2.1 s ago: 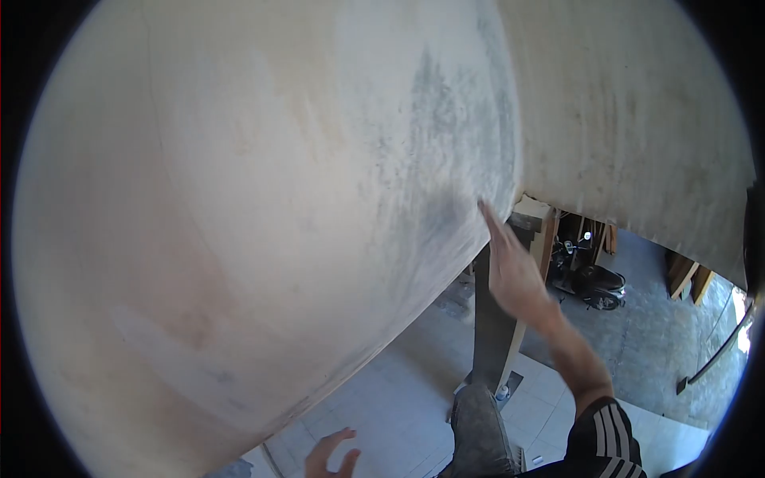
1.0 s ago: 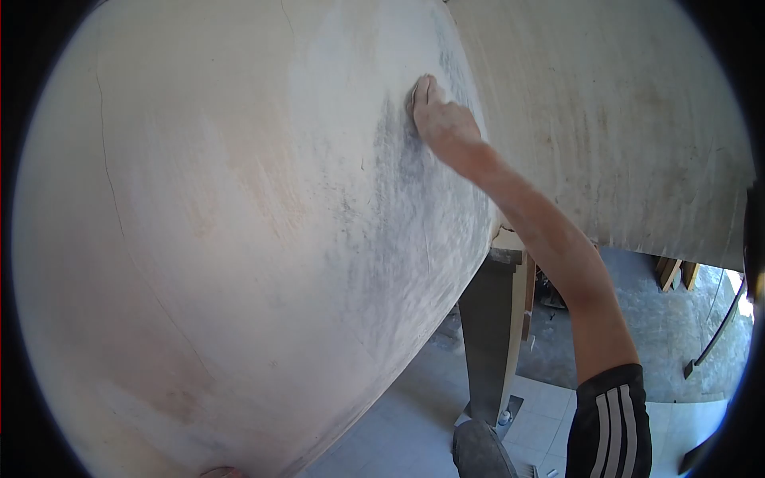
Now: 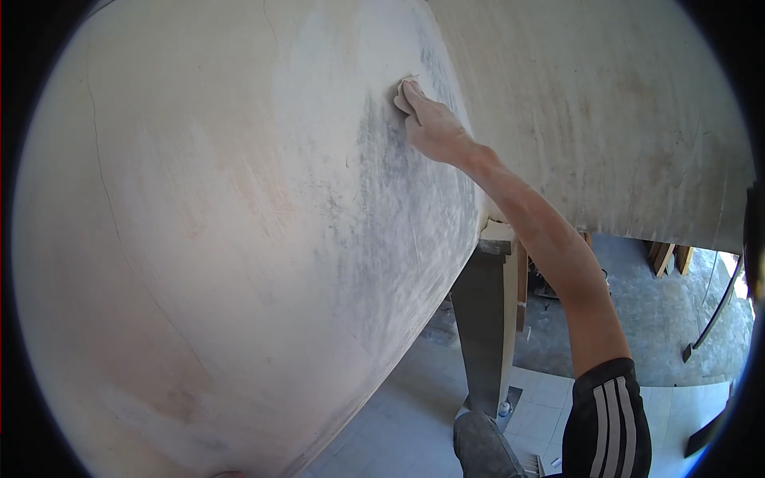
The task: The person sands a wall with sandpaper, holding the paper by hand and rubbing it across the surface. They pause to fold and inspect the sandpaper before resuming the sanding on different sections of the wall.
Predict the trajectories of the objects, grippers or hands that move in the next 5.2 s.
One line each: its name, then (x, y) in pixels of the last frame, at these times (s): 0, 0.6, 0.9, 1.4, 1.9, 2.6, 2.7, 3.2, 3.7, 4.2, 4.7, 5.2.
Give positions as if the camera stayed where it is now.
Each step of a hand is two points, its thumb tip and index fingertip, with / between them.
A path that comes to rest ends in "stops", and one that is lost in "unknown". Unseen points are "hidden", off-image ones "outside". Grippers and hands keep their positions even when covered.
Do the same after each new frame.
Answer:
reddish-brown sandpaper: (404, 93) (404, 88) (406, 77) (442, 251) (431, 476) outside outside outside outside outside outside outside
right hand: (406, 108)/(409, 82) (394, 98)/(409, 79) (397, 88)/(412, 72) (449, 272)/(443, 245) (443, 468)/(439, 469) outside outside outside outside outside outside outside

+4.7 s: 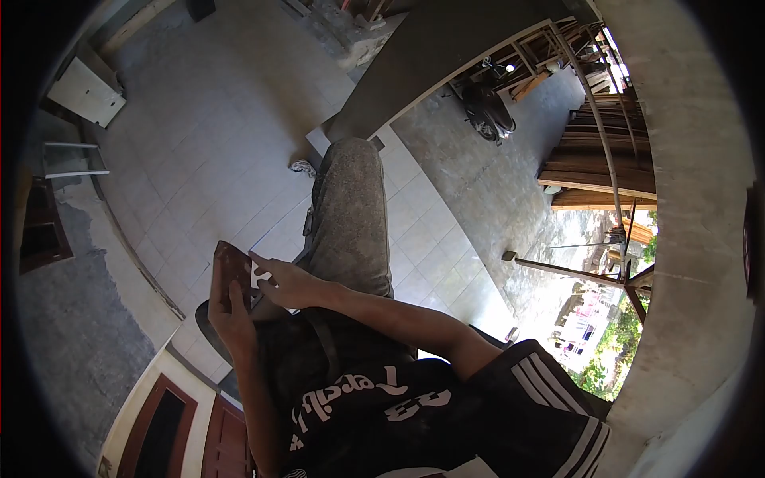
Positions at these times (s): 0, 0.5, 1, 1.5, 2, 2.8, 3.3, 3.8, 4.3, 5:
reddish-brown sandpaper: (234, 268) (257, 283) (241, 290) (240, 294) (241, 291) (255, 293) (246, 289) (249, 291) (248, 290) (253, 295)
left hand: (234, 282)/(217, 261) (227, 289)/(219, 276) (237, 292)/(238, 282) (236, 301)/(238, 285) (236, 299)/(237, 286) (232, 299)/(237, 291) (244, 297)/(244, 280) (248, 299)/(244, 281) (244, 303)/(241, 286) (235, 304)/(232, 295)
right hand: (255, 284)/(251, 252) (253, 267)/(247, 267) (254, 292)/(244, 274) (257, 300)/(237, 286) (256, 298)/(238, 283) (258, 276)/(250, 265) (264, 297)/(249, 280) (268, 299)/(252, 281) (265, 295)/(253, 273) (263, 306)/(256, 275)

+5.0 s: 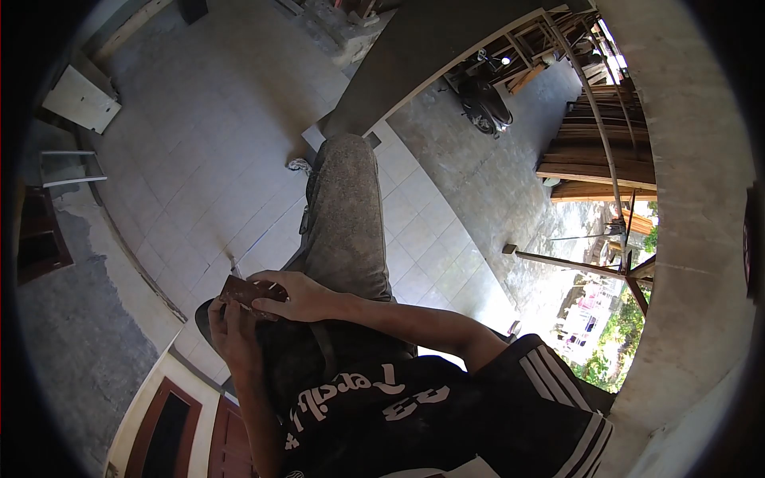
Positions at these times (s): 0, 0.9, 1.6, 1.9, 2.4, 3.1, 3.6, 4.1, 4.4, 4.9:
reddish-brown sandpaper: (249, 295) (251, 284) (253, 281) (267, 280) (262, 285) (265, 265) (252, 278) stops
left hand: (231, 305)/(227, 295) (251, 296)/(252, 285) (250, 291)/(250, 280) (234, 284)/(239, 273) (237, 276)/(240, 269) (266, 291)/(259, 272) (235, 280)/(242, 274) (249, 296)/(256, 283) (252, 299)/(254, 286) (255, 296)/(255, 284)
right hand: (258, 306)/(251, 275) (264, 293)/(254, 269) (268, 286)/(256, 268) (288, 236)/(272, 240) (263, 268)/(259, 273) (281, 271)/(269, 257) (271, 270)/(268, 252) (270, 298)/(244, 272) stops

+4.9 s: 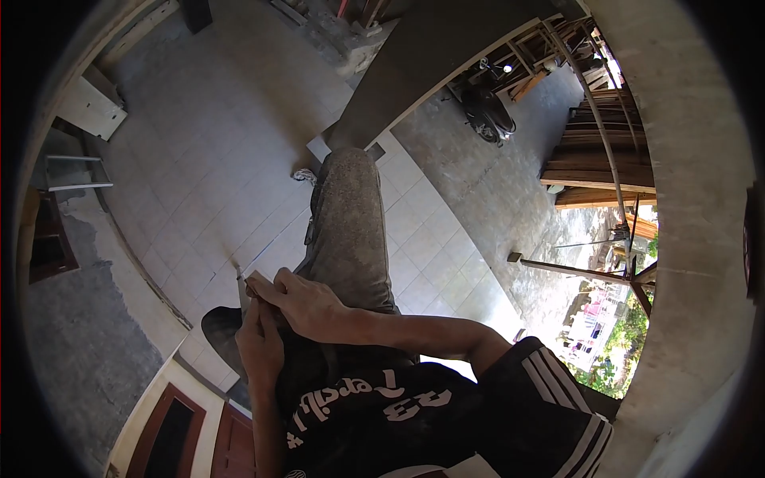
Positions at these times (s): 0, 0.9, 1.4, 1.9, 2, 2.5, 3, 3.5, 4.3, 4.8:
reddish-brown sandpaper: (258, 287) (259, 296) (254, 299) (269, 298) (271, 299) (269, 299) (271, 300) (268, 301) (275, 305) (264, 301)
left hand: (262, 304)/(261, 293) (264, 313)/(259, 299) (258, 320)/(254, 306) (271, 318)/(265, 302) (271, 318)/(266, 303) (269, 316)/(263, 298) (269, 313)/(264, 294) (268, 312)/(265, 292) (261, 310)/(257, 291) (241, 311)/(245, 293)
right hand: (279, 306)/(254, 279) (287, 314)/(261, 285) (283, 318)/(254, 285) (291, 317)/(268, 281) (291, 322)/(268, 286) (289, 322)/(268, 286) (288, 320)/(274, 288) (289, 316)/(279, 285) (292, 310)/(286, 291) (281, 286)/(275, 280)

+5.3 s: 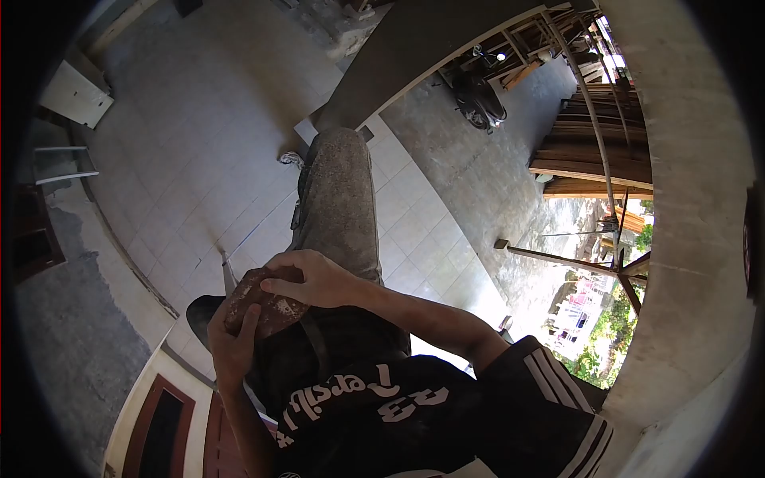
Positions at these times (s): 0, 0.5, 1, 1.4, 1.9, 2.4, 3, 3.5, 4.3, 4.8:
reddish-brown sandpaper: (265, 304) (253, 300) (242, 298) (262, 319) (236, 288) (233, 283) (236, 283) stops
left hand: (249, 304)/(247, 292) (234, 299)/(237, 288) (238, 300)/(234, 290) (242, 307)/(241, 297) (229, 299)/(239, 302) (237, 298)/(241, 282) (234, 295)/(238, 282) (245, 300)/(245, 283) (246, 294)/(240, 273) (242, 300)/(236, 276)
right hand: (268, 283)/(270, 275) (263, 285)/(270, 289) (265, 300)/(263, 288) (264, 297)/(258, 279) (262, 298)/(245, 278) (272, 305)/(246, 285) (271, 298)/(255, 282) (276, 293)/(246, 267) (280, 299)/(247, 266) (278, 301)/(245, 268)

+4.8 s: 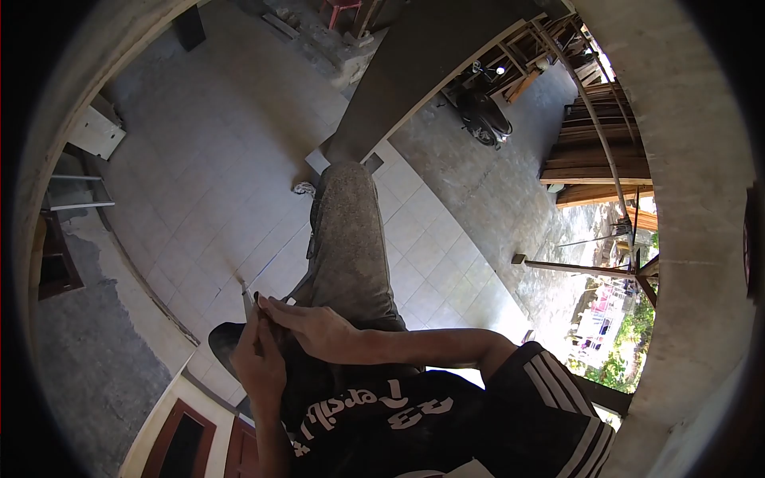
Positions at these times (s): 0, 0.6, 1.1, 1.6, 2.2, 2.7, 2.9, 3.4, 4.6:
reddish-brown sandpaper: (262, 308) (261, 316) (273, 328) (276, 336) (264, 334) (268, 322) (263, 320) (255, 318) (262, 309)
left hand: (263, 323)/(256, 303) (258, 325)/(250, 304) (255, 323)/(254, 306) (246, 332)/(248, 314) (253, 338)/(250, 325) (249, 329)/(250, 314) (252, 332)/(259, 320) (262, 334)/(270, 324) (237, 324)/(213, 285)
right hand: (296, 324)/(264, 295) (287, 325)/(261, 298) (289, 320)/(272, 297) (278, 312)/(275, 307) (286, 320)/(275, 309) (274, 311)/(267, 296) (274, 316)/(264, 300) (282, 332)/(266, 317) (252, 305)/(249, 291)

